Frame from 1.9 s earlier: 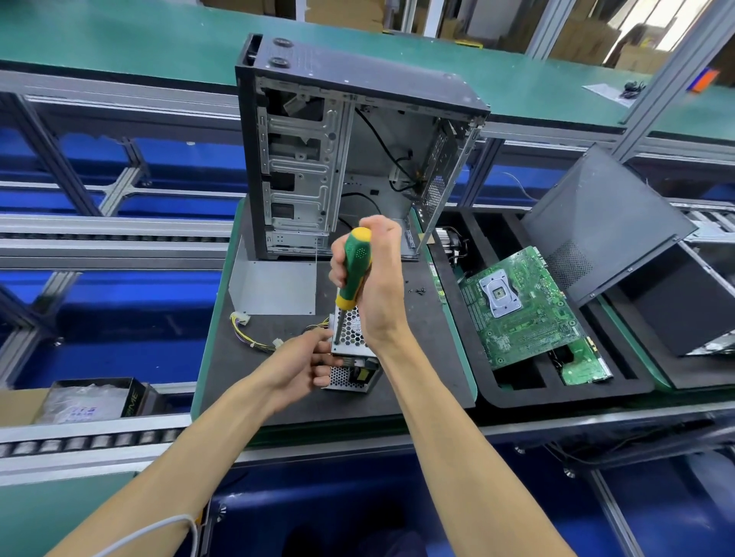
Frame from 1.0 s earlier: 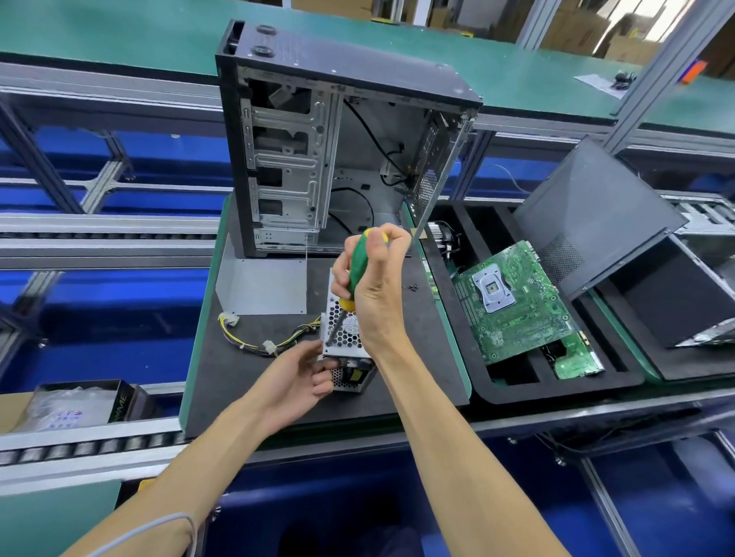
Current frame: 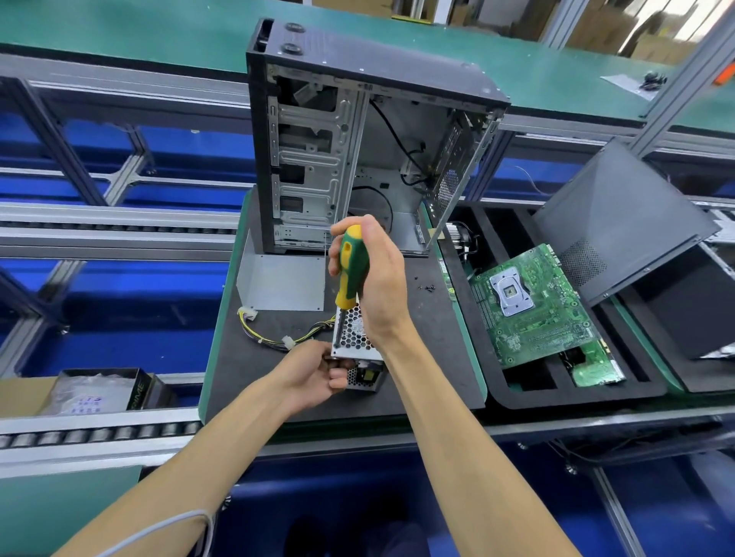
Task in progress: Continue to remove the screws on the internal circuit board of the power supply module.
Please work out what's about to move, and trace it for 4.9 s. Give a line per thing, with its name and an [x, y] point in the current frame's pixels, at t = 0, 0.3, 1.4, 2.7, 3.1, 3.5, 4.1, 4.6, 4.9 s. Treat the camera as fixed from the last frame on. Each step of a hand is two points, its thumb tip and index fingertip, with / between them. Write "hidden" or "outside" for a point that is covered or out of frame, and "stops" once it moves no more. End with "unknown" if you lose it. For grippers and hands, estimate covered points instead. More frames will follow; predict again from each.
green and yellow screwdriver: [349, 285] [353, 287] [353, 294] [376, 277] [394, 277] [403, 272] [418, 278] [423, 286] [415, 283]
metal power supply module with cables: [357, 347] [358, 347] [358, 346] [363, 339] [368, 332] stops
left hand: [333, 364]/[340, 355] [335, 364]/[337, 352] [332, 364]/[334, 353] [339, 356]/[344, 348] [335, 347]/[332, 354] [329, 315]/[333, 325] [344, 337]/[345, 339] [344, 329]/[345, 338] [339, 315]/[342, 325]
right hand: [362, 221]/[333, 234] [336, 224]/[349, 243] [360, 228]/[351, 234] [411, 223]/[376, 233] [434, 231]/[401, 234] [440, 229]/[411, 229] [457, 243]/[430, 239] [462, 250]/[439, 246] [453, 250]/[431, 245]

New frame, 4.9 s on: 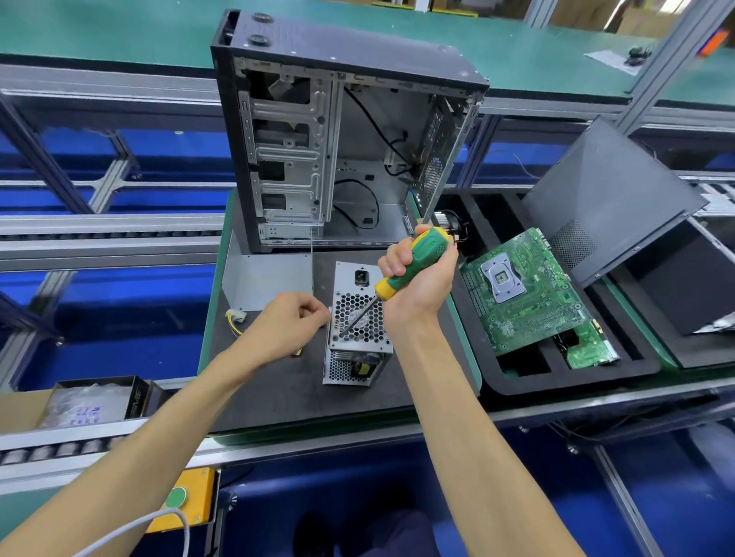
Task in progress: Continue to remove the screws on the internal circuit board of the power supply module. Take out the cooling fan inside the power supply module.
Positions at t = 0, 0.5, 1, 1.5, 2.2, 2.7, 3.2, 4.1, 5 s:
green and yellow screwdriver: [400, 276] [394, 273] [405, 265] [458, 260] [463, 264] [457, 263] [443, 227] [399, 277] [420, 318]
metal power supply module with cables: [358, 328] [358, 328] [358, 328] [358, 328] [358, 328] [358, 328] [358, 328] [373, 328] [365, 346]
small black cooling fan: hidden hidden hidden hidden hidden hidden hidden [379, 330] [397, 346]
small dark screws: hidden [333, 329] [338, 319] [370, 268] [409, 280] stops
left hand: [326, 312]/[329, 322] [332, 326]/[340, 326] [339, 322]/[336, 330] [372, 259]/[398, 259] [397, 261]/[401, 269] [394, 272]/[402, 277] [384, 225]/[389, 233] [348, 289]/[351, 283] [360, 348]/[357, 310]
right hand: [437, 239]/[412, 236] [429, 234]/[405, 233] [436, 234]/[420, 227] [485, 239]/[488, 229] [484, 251]/[483, 242] [474, 248]/[473, 239] [474, 199]/[457, 204] [358, 285]/[401, 277] [401, 312]/[408, 318]

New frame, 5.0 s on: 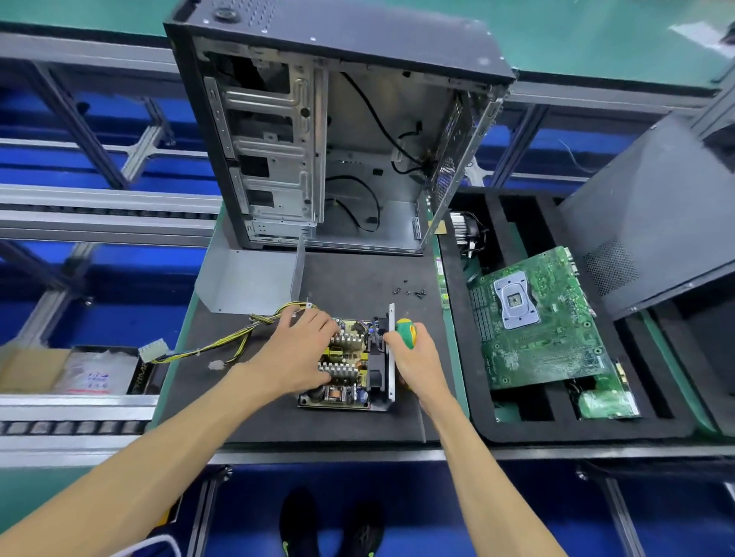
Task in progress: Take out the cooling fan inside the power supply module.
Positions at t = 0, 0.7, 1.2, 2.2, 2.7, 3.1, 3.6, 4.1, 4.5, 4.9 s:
green and yellow screwdriver: [408, 343] [413, 376] [412, 323] [400, 335] [393, 337] [413, 323] [428, 288] [403, 293] [415, 294] [415, 311]
small black cooling fan: [377, 372] [379, 371] [361, 299] [383, 273] [373, 275] [403, 261] [400, 261] [374, 268] [345, 266] [342, 276]
left hand: [335, 371]/[338, 327] [385, 403]/[377, 334] [361, 256]/[367, 301] [367, 317]/[366, 325] [351, 320]/[362, 322] [353, 280]/[362, 290] [372, 252]/[378, 260] [382, 246]/[360, 256] [355, 265]/[331, 258] [363, 263]/[321, 255]
right hand: [386, 334]/[395, 341] [392, 327]/[397, 346] [387, 302]/[392, 312] [398, 264]/[380, 286] [379, 277]/[383, 295] [412, 270]/[411, 280] [393, 276]/[412, 270] [374, 288]/[386, 266] [394, 285]/[398, 285] [394, 304]/[403, 307]

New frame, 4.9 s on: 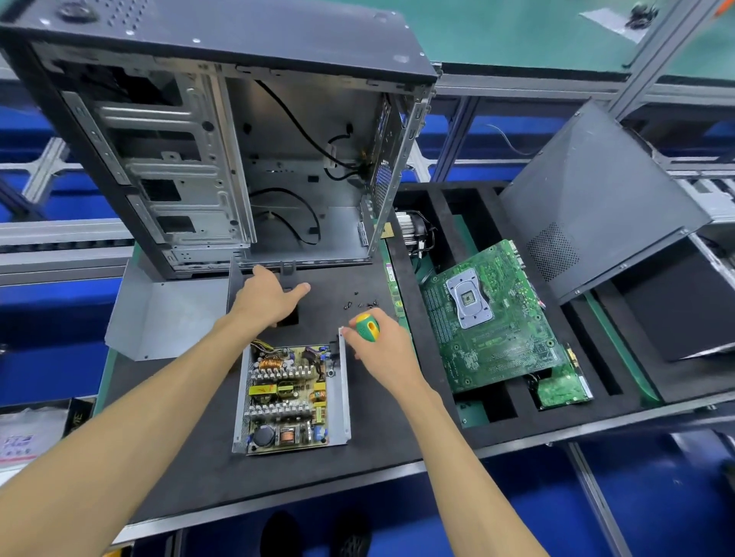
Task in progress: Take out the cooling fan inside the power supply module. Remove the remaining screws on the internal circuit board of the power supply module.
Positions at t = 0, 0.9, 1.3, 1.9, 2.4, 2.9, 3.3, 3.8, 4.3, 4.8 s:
green and yellow screwdriver: [367, 330] [356, 335] [395, 329] [338, 350] [336, 354] [336, 357] [333, 355] stops
left hand: [307, 282]/[260, 278] [298, 350]/[292, 351] [299, 353]/[291, 357] [297, 377]/[288, 376] stops
right hand: [344, 326]/[354, 327] [332, 334]/[346, 340] [380, 264]/[385, 299] [321, 318]/[340, 341] [325, 327]/[338, 343] [325, 329]/[339, 348] [323, 325]/[337, 344] [323, 322]/[337, 341] [324, 324]/[338, 344] [321, 330]/[333, 323]

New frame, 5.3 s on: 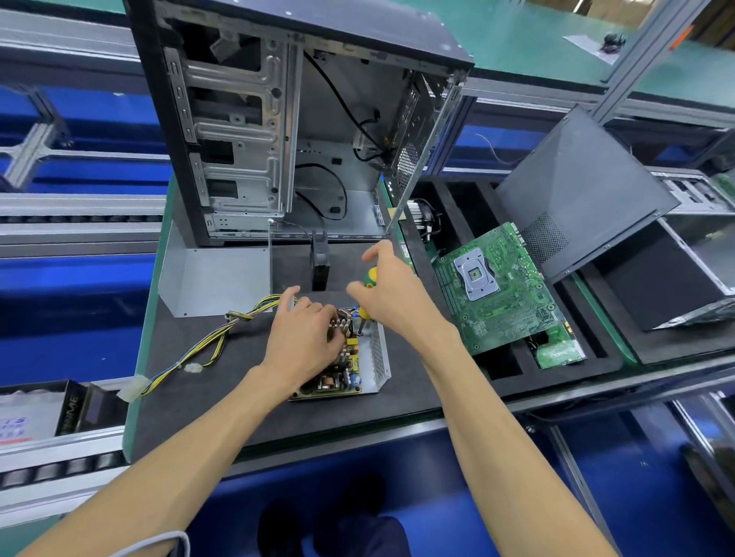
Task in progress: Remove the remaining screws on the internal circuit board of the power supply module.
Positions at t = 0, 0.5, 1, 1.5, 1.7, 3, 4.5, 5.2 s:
right hand: [354, 282]/[365, 264] [351, 282]/[367, 264] [362, 273]/[378, 257] [363, 262]/[375, 262] [361, 282]/[370, 262] [363, 281]/[371, 258] [366, 270]/[375, 265] [367, 277]/[379, 257]

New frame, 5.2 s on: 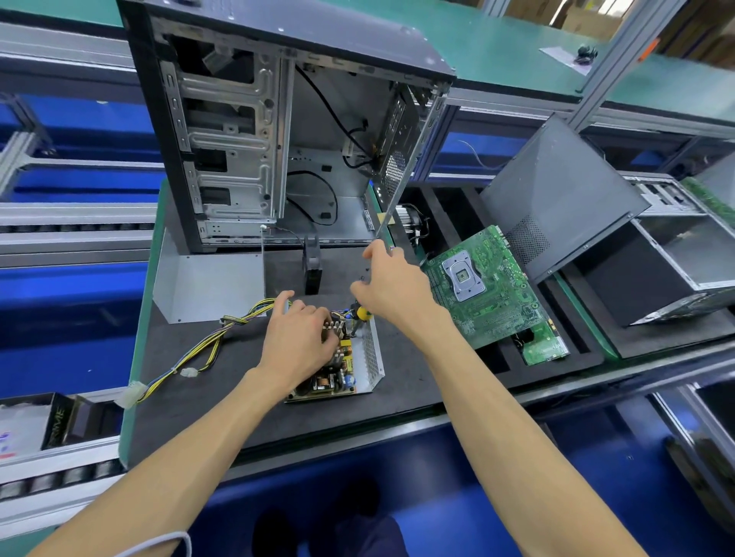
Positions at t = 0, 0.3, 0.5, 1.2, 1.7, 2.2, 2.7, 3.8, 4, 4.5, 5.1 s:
right hand: [360, 280]/[370, 260] [358, 277]/[364, 258] [363, 268]/[372, 258] [364, 274]/[370, 256] [362, 271]/[364, 250] [363, 294]/[364, 277] [349, 279]/[365, 278] [364, 274]/[370, 261] [357, 278]/[370, 260] [353, 289]/[361, 264] [362, 282]/[371, 267]

